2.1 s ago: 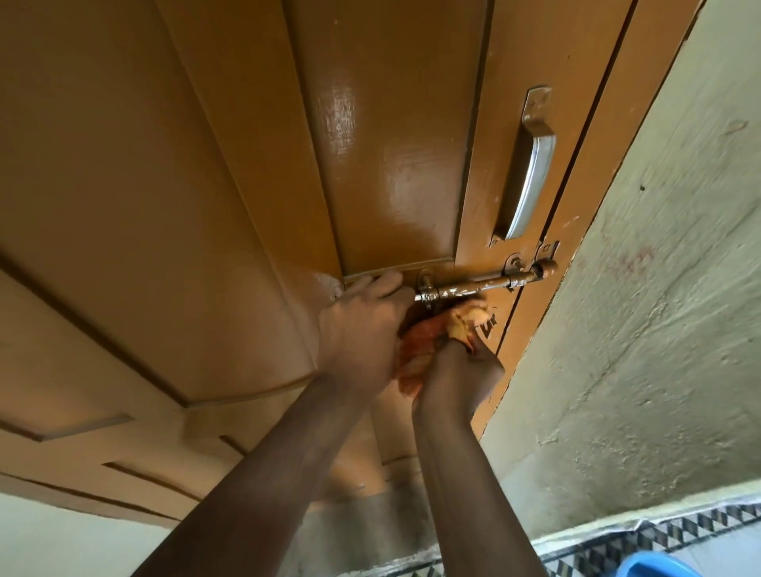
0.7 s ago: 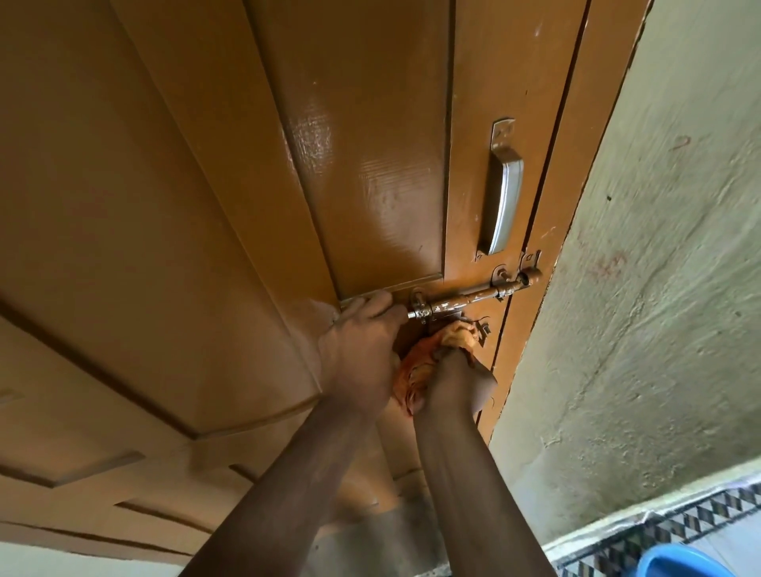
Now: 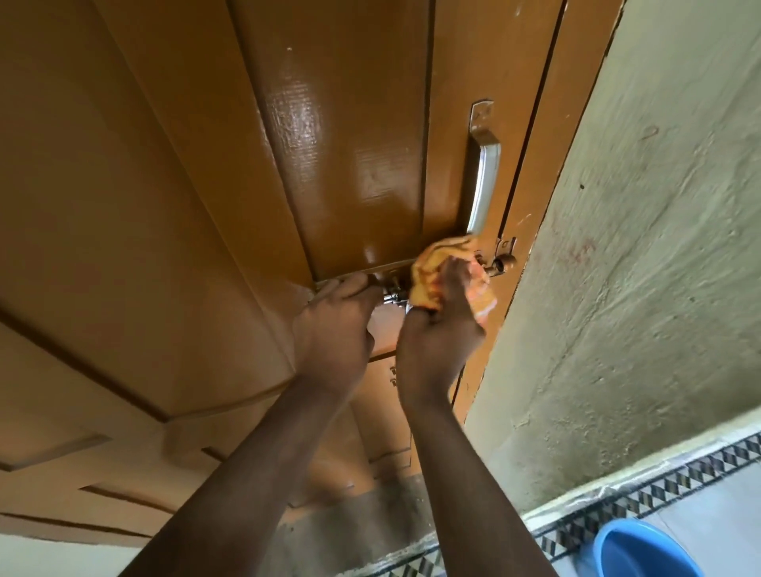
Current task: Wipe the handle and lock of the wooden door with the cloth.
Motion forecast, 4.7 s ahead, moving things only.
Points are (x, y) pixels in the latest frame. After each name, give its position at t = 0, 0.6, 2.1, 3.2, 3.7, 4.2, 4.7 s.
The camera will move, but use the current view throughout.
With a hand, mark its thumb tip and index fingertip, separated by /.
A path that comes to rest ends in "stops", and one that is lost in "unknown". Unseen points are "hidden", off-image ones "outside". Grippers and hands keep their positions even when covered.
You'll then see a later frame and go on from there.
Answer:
orange patterned cloth: (449, 274) (475, 271) (443, 304) (465, 311) (459, 303) (512, 254) (487, 288)
right hand: (431, 297)/(457, 259) (465, 304)/(479, 261) (456, 318)/(453, 313) (487, 314)/(500, 313) (473, 306)/(460, 297) (513, 282)/(521, 249) (465, 320)/(471, 269)

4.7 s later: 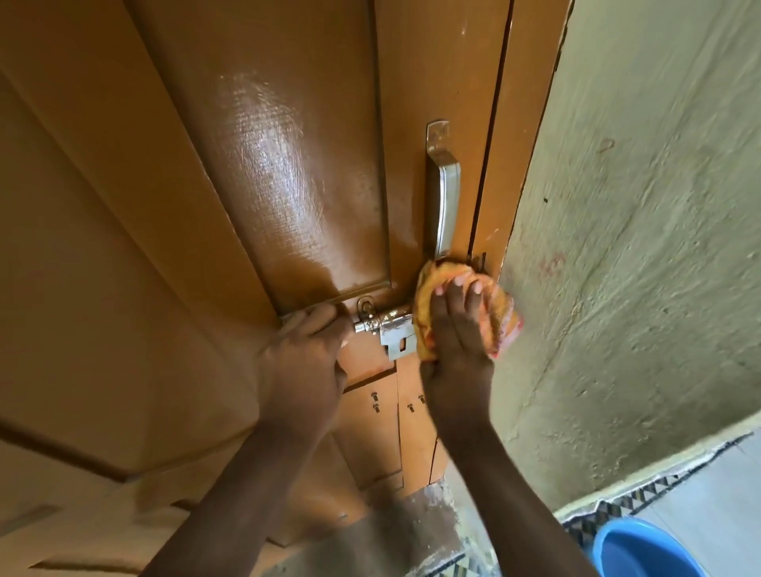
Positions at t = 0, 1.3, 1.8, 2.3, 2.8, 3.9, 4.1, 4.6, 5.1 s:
orange patterned cloth: (464, 307) (406, 339) (402, 337) (400, 365) (404, 324) (414, 317) (386, 339) (387, 335) (373, 339)
left hand: (326, 382)/(347, 340) (319, 369)/(348, 347) (334, 336)/(349, 340) (323, 343)/(348, 340) (315, 354)/(324, 344) (298, 347)/(301, 324) (298, 335)/(278, 280) (294, 338)/(265, 272) (298, 339)/(264, 271)
right hand: (444, 342)/(446, 288) (400, 377)/(408, 331) (383, 366)/(395, 333) (398, 384)/(398, 362) (382, 352)/(390, 314) (390, 355)/(380, 309) (360, 380)/(334, 336) (367, 367)/(344, 329) (359, 375)/(319, 343)

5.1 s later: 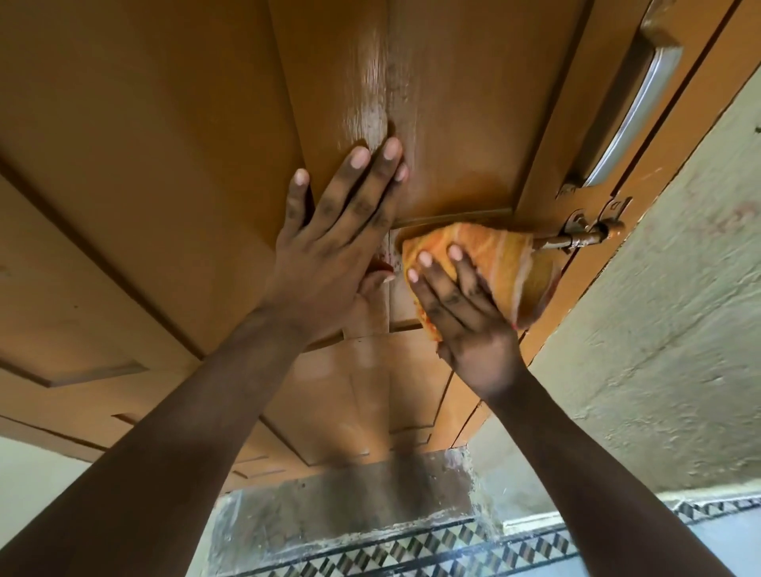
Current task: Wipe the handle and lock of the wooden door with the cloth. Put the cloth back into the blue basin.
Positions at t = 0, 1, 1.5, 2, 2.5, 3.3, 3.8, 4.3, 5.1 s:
orange patterned cloth: (478, 271) (485, 265) (504, 293) (443, 310) (459, 308) (447, 313) (524, 330) (547, 454) outside
left hand: (401, 253)/(394, 163) (412, 256)/(398, 169) (408, 254)/(417, 192) (399, 248)/(423, 230) (390, 266)/(422, 232) (390, 264)/(421, 236) (434, 285)/(455, 300) (495, 373)/(495, 367) outside
right hand: (451, 308)/(421, 263) (467, 299)/(435, 262) (481, 325)/(468, 277) (453, 289)/(454, 280) (471, 280)/(478, 276) (465, 284)/(467, 276) (543, 308)/(540, 285) outside/(747, 371) unknown

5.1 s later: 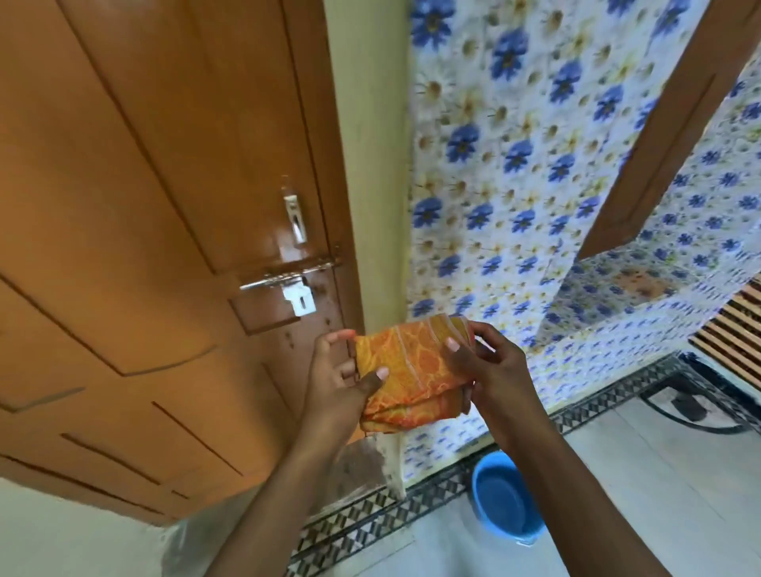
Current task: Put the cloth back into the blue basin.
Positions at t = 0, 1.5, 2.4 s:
orange patterned cloth: (413, 371) (527, 468) (499, 488)
left hand: (384, 371)/(358, 337) (510, 463)/(512, 460) (490, 496)/(490, 489)
right hand: (448, 342)/(449, 328) (539, 475)/(543, 471) (511, 485)/(505, 488)

